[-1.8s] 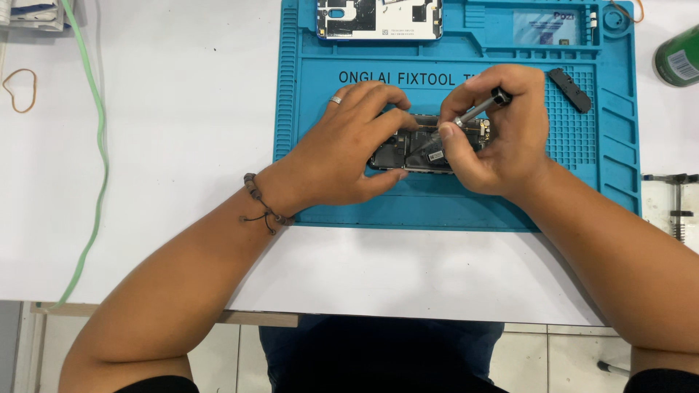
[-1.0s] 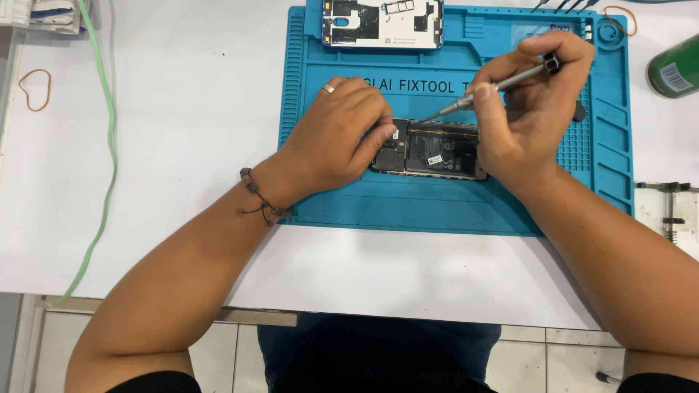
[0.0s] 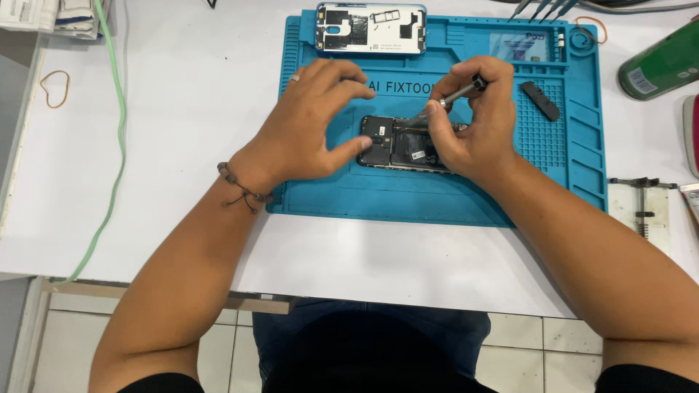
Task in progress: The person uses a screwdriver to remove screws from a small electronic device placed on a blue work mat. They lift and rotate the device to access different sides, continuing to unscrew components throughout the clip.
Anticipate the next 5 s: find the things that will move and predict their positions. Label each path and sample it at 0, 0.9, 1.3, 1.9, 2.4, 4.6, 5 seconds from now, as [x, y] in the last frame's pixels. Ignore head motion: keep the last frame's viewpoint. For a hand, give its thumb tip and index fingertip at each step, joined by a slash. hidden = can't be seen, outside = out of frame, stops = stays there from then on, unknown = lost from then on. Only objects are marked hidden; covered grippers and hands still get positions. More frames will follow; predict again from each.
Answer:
silver precision screwdriver with black cap: [444, 103] [424, 118] [411, 121] [411, 114] [410, 110] [424, 111] [405, 131]
left hand: [370, 141]/[372, 97] [377, 171]/[389, 120] [377, 172]/[385, 126] [374, 172]/[381, 148] [375, 174]/[370, 159] [372, 176]/[372, 167] [472, 367]/[457, 364]
right hand: [432, 100]/[456, 73] [409, 114]/[437, 90] [386, 123]/[419, 101] [406, 131]/[411, 95] [405, 119]/[415, 84] [408, 133]/[419, 104] [398, 135]/[410, 112]

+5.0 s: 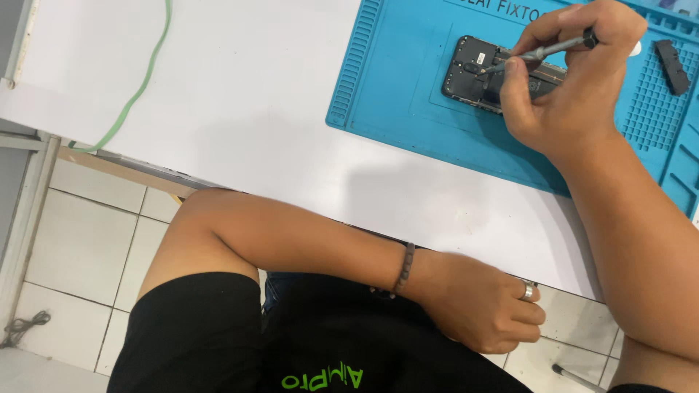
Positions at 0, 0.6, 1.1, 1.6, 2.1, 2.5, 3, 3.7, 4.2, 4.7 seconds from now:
silver precision screwdriver with black cap: [538, 55] [543, 50] [548, 43] [552, 42] [544, 46] [543, 48] [545, 45] [547, 45] [548, 51] [564, 37]
left hand: [513, 330]/[492, 324] [487, 307]/[473, 308] [496, 311]/[471, 314] [500, 314]/[480, 313] [496, 319]/[477, 318] [504, 313]/[481, 310] [511, 335]/[485, 319] [496, 36]/[504, 22] [472, 76]/[492, 45] [478, 85]/[485, 63]
right hand: [520, 61]/[565, 26] [521, 47]/[559, 22] [532, 51]/[529, 41] [522, 30]/[567, 7] [507, 35]/[576, 14] [529, 45]/[568, 19] [523, 37]/[576, 11] [533, 54]/[575, 12] [521, 55]/[572, 21] [547, 44]/outside

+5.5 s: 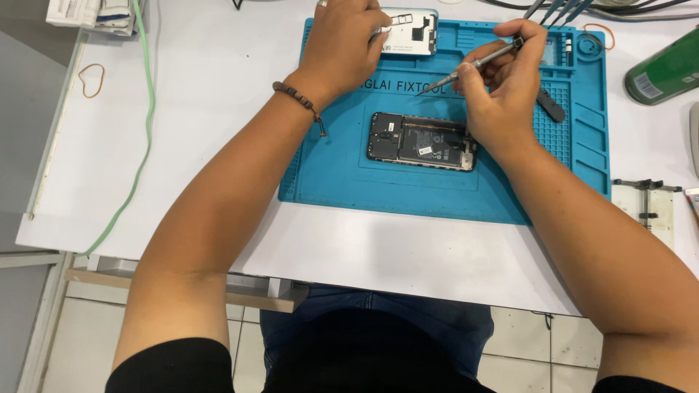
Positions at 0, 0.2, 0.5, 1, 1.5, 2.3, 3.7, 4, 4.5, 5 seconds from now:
silver precision screwdriver with black cap: [472, 67] [473, 66] [459, 79] [402, 81] [411, 90] [397, 96] [414, 91] [416, 93] [407, 93] [407, 93]
left hand: [386, 32]/[387, 30] [387, 79]/[392, 52] [386, 169]/[400, 94] [381, 162]/[387, 85] [378, 167]/[380, 121] [376, 166]/[375, 132] [374, 164]/[378, 135] [376, 165]/[379, 133] [375, 167]/[375, 138] [377, 166]/[373, 139]
right hand: [467, 65]/[496, 37] [464, 63]/[495, 35] [449, 78]/[478, 48] [394, 88]/[403, 50] [399, 89]/[412, 61] [379, 108]/[395, 77] [401, 101]/[413, 68] [387, 105]/[422, 67] [403, 110]/[405, 70] [394, 111]/[406, 69]

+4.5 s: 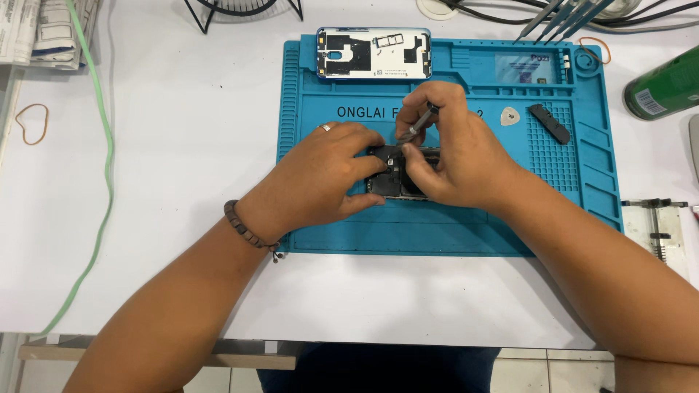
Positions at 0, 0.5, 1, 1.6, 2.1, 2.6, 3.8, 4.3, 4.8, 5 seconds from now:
right hand: [411, 146]/[413, 105] [399, 146]/[412, 102] [394, 137]/[422, 95] [394, 147]/[414, 91] [410, 145]/[413, 90] [407, 140]/[416, 101] [407, 139]/[420, 103] [393, 137]/[425, 99] [401, 143]/[418, 97] [395, 134]/[425, 95]

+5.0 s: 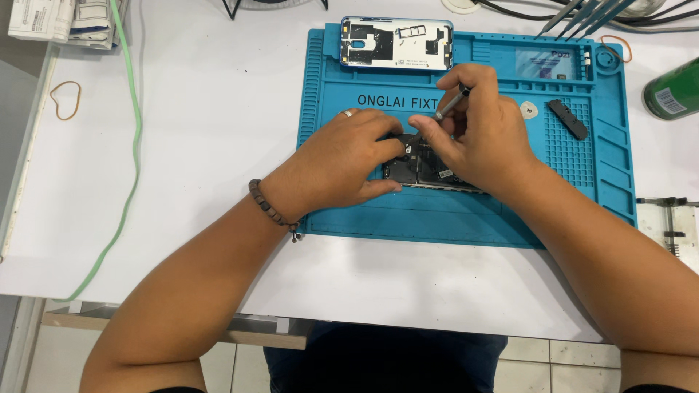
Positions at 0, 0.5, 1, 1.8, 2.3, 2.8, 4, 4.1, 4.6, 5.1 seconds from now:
silver precision screwdriver with black cap: [442, 114] [439, 116] [437, 116] [440, 115] [437, 116] [439, 114] [440, 113] [441, 113] [469, 99] [492, 89]
left hand: [397, 190]/[394, 160] [399, 192]/[396, 159] [399, 191]/[391, 161] [398, 191]/[395, 159] [399, 191]/[391, 162] [398, 191]/[392, 161] [399, 192]/[391, 159] [401, 191]/[398, 154] [399, 131]/[378, 140] [399, 54]/[403, 42]
right hand: [415, 122]/[447, 84] [411, 135]/[445, 86] [442, 133]/[441, 88] [414, 133]/[443, 89] [435, 131]/[440, 95] [423, 127]/[443, 87] [423, 128]/[444, 85] [430, 128]/[443, 86] [456, 98]/[497, 66] [476, 88]/[524, 52]

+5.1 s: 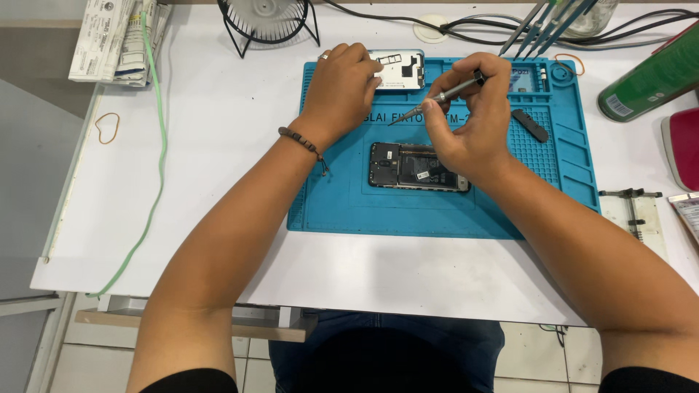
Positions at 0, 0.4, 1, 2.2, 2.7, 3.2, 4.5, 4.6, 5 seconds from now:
silver precision screwdriver with black cap: [439, 99] [423, 108] [401, 121] [390, 123] [396, 125] [397, 126] [398, 123] stops
left hand: [377, 80]/[380, 70] [382, 180]/[382, 121] [379, 198]/[384, 127] [380, 192]/[383, 132] [380, 193]/[383, 136] [380, 193]/[389, 133] [379, 192]/[385, 133] [378, 195]/[381, 138] [376, 195]/[375, 156]
right hand: [428, 99]/[457, 70] [414, 110]/[436, 82] [394, 121]/[410, 96] [392, 133]/[394, 111] [378, 132]/[402, 111] [374, 135]/[402, 119] [379, 139]/[405, 110] [380, 129]/[409, 108] [391, 132]/[403, 104]

